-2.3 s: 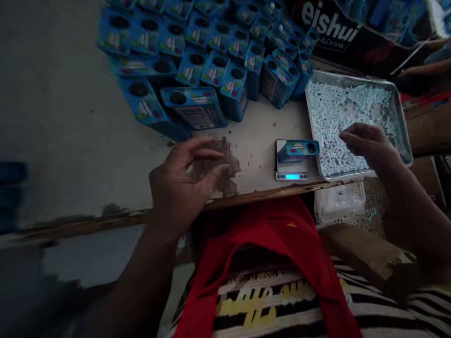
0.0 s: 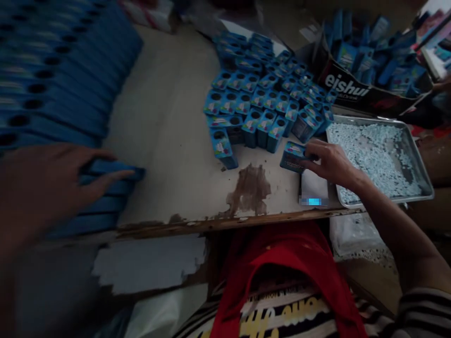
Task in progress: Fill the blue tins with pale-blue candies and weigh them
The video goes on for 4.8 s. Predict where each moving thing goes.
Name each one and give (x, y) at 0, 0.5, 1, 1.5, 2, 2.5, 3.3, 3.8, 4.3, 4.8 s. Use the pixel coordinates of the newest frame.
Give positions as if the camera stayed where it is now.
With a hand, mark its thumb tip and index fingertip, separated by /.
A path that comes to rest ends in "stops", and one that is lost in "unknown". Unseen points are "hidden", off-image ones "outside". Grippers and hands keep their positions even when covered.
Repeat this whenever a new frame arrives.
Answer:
blue candy tin: (106, 154) (109, 171) stops
blue candy tin: (295, 157) (324, 178) (324, 178) (324, 178) (337, 174) (351, 165) (322, 180) (322, 180) (322, 179) (345, 175)
right hand: (302, 162)/(307, 162) (347, 179)/(351, 165) (344, 172)/(344, 168) (353, 179)/(356, 175) (352, 165)/(346, 164) (346, 164)/(343, 164) (347, 177)/(347, 172) (349, 172)/(348, 169) (351, 171)/(349, 170) (354, 168)/(351, 173)

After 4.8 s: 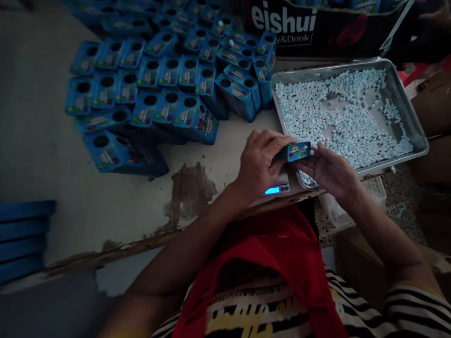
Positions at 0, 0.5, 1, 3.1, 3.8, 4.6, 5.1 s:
blue candy tin: (295, 152) (240, 154) outside outside stops
blue candy tin: (123, 154) (123, 154) (123, 154) (123, 154) (123, 154) (303, 138) (268, 161)
left hand: (287, 154)/(297, 143) (233, 162)/(217, 142) outside (137, 191)/(128, 171) (247, 180)/(230, 151) (308, 148)/(319, 151) (271, 170)/(256, 154)
right hand: (311, 139)/(308, 147) (313, 151)/(314, 143) (247, 147)/(248, 141) (295, 127)/(295, 122) (315, 149)/(321, 148) (322, 125)/(302, 136) (329, 122)/(312, 131)

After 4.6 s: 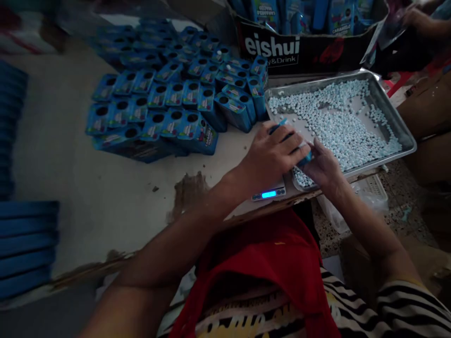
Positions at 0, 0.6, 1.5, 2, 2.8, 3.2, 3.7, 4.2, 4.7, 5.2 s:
blue candy tin: (292, 143) (263, 167) (257, 167) (269, 165) (269, 147) (263, 152) (249, 151) outside outside (9, 194)
blue candy tin: (198, 132) (198, 132) (198, 132) (198, 132) (198, 132) (198, 132) (198, 132) (198, 132) (253, 149) (259, 163)
left hand: (297, 151)/(308, 153) (265, 175)/(251, 161) (260, 172)/(252, 144) (271, 178)/(270, 148) (271, 159)/(282, 151) (264, 156)/(264, 141) (262, 157)/(252, 143) outside outside/(5, 171) unknown
right hand: (311, 130)/(294, 142) (316, 127)/(302, 136) (294, 150)/(299, 141) (292, 152)/(296, 142) (289, 150)/(289, 151) (273, 147)/(279, 143) (271, 136)/(263, 126) (217, 122)/(209, 121) (267, 147)/(272, 147) (303, 153)/(307, 140)

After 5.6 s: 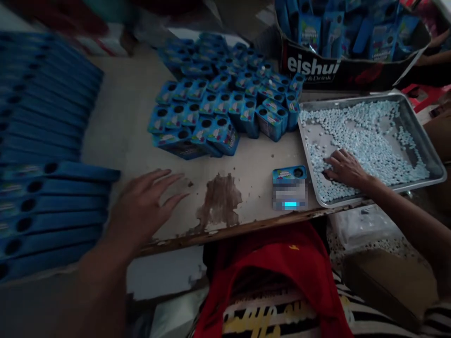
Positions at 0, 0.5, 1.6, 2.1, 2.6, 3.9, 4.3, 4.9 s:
blue candy tin: (290, 177) (290, 177) (310, 173) (327, 149) (332, 147) (344, 152) (340, 149) (293, 176)
left hand: (184, 188)/(183, 177) (222, 189)/(217, 175) (298, 171)/(308, 165) (320, 155)/(326, 157) (328, 160)/(331, 164) (329, 153)/(332, 156) (324, 148)/(327, 152) (287, 181)/(271, 165)
right hand: (325, 172)/(325, 164) (341, 162)/(340, 160) (331, 153)/(326, 157) (333, 151)/(326, 151) (331, 146)/(324, 151) (327, 150)/(324, 149) (328, 151)/(328, 150) (322, 154)/(323, 152)

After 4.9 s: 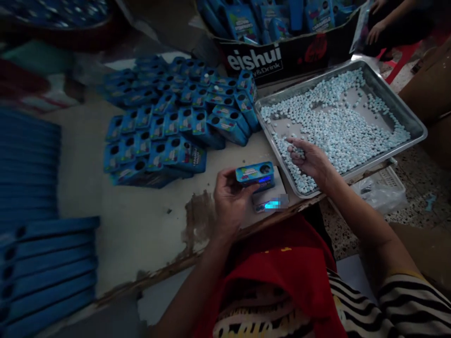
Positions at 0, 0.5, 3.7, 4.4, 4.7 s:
blue candy tin: (255, 176) (31, 218) stops
left hand: (258, 181)/(237, 170) (218, 210)/(203, 198) (86, 203)/(39, 168) (100, 181)/(99, 185) (76, 116)/(83, 121)
right hand: (290, 143)/(288, 141) (256, 164)/(265, 167) (308, 165)/(308, 144) (306, 134)/(311, 138) (282, 119)/(286, 121)

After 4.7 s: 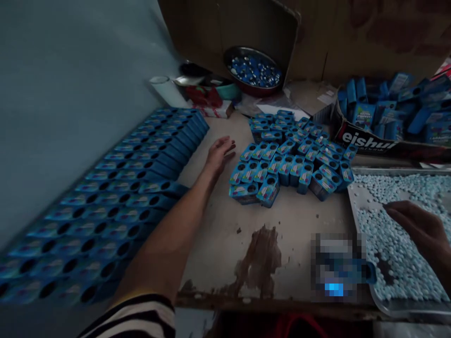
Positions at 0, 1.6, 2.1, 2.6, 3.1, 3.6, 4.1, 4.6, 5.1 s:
blue candy tin: (350, 270) (350, 270) (350, 270) (350, 270) (350, 270) (362, 259) (379, 246) (353, 251) (353, 273)
bunch of blue candy tins: (271, 152) (269, 192) (272, 189) stops
right hand: (386, 209)/(385, 209) (260, 135)/(269, 138) (317, 131)/(322, 139) (383, 246)/(380, 225) (406, 237)/(407, 234) (390, 246)/(383, 237) (398, 236)/(389, 241) (428, 260)/(417, 248) (392, 238)/(398, 234)

